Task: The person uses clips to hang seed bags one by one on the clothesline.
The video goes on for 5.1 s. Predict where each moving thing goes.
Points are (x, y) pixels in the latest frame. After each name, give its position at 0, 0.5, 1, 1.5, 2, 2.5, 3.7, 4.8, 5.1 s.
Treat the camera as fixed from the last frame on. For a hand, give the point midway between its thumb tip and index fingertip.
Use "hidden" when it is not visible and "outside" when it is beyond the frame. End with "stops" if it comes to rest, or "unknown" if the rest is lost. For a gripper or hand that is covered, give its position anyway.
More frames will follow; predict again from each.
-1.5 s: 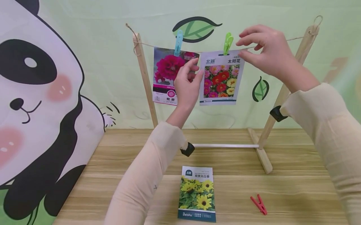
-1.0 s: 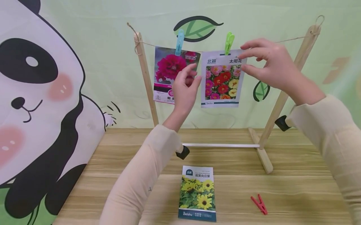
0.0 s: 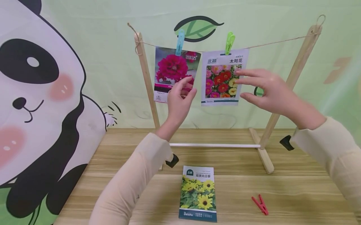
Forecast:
left hand: (191, 85) (190, 92) (188, 97) (187, 104) (187, 108) (188, 114) (188, 124) (188, 134) (188, 137)
right hand: (232, 92) (231, 100) (231, 109) (230, 117) (229, 122) (227, 129) (227, 141) (228, 148) (228, 150)

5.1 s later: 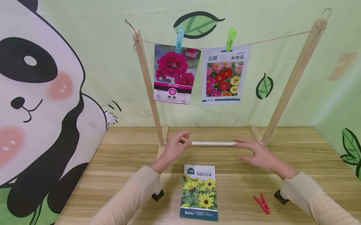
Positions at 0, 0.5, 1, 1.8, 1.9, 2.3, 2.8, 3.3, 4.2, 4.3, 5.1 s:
left hand: (189, 136) (189, 140) (189, 144) (188, 149) (188, 149) (187, 153) (187, 156) (186, 158) (186, 161) stops
right hand: (229, 148) (230, 152) (232, 154) (234, 160) (234, 161) (236, 164) (238, 168) (241, 175) (248, 184) (249, 184) (252, 191)

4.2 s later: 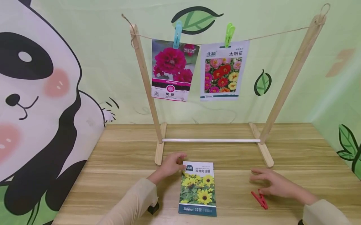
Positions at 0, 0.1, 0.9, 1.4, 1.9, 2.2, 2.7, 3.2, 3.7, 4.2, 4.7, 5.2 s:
red clothespin: (260, 199) (260, 199) (260, 199) (259, 202) (258, 204) (258, 204) (258, 204) (257, 204) (256, 204) (253, 204) (252, 202) (249, 200)
right hand: (246, 179) (246, 180) (249, 186) (251, 190) (251, 191) (248, 186) (247, 188) (245, 191) (244, 192) (244, 192) (244, 191) (243, 188)

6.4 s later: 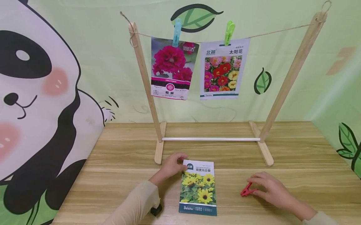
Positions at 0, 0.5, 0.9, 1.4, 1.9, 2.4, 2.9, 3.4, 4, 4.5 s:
sunflower seed packet: (198, 187) (198, 187) (199, 187) (199, 186) (198, 185) (199, 183) (199, 181) (200, 179) (201, 177) (202, 174)
red clothespin: (248, 191) (246, 187) (246, 184) (246, 181) (246, 178) (244, 174) (243, 171) (243, 167) (243, 163) (241, 161)
left hand: (185, 158) (185, 157) (186, 157) (186, 158) (185, 156) (186, 155) (185, 153) (185, 151) (186, 149) (186, 147)
right hand: (242, 181) (241, 179) (241, 176) (241, 173) (241, 171) (240, 167) (239, 164) (238, 161) (237, 157) (236, 155)

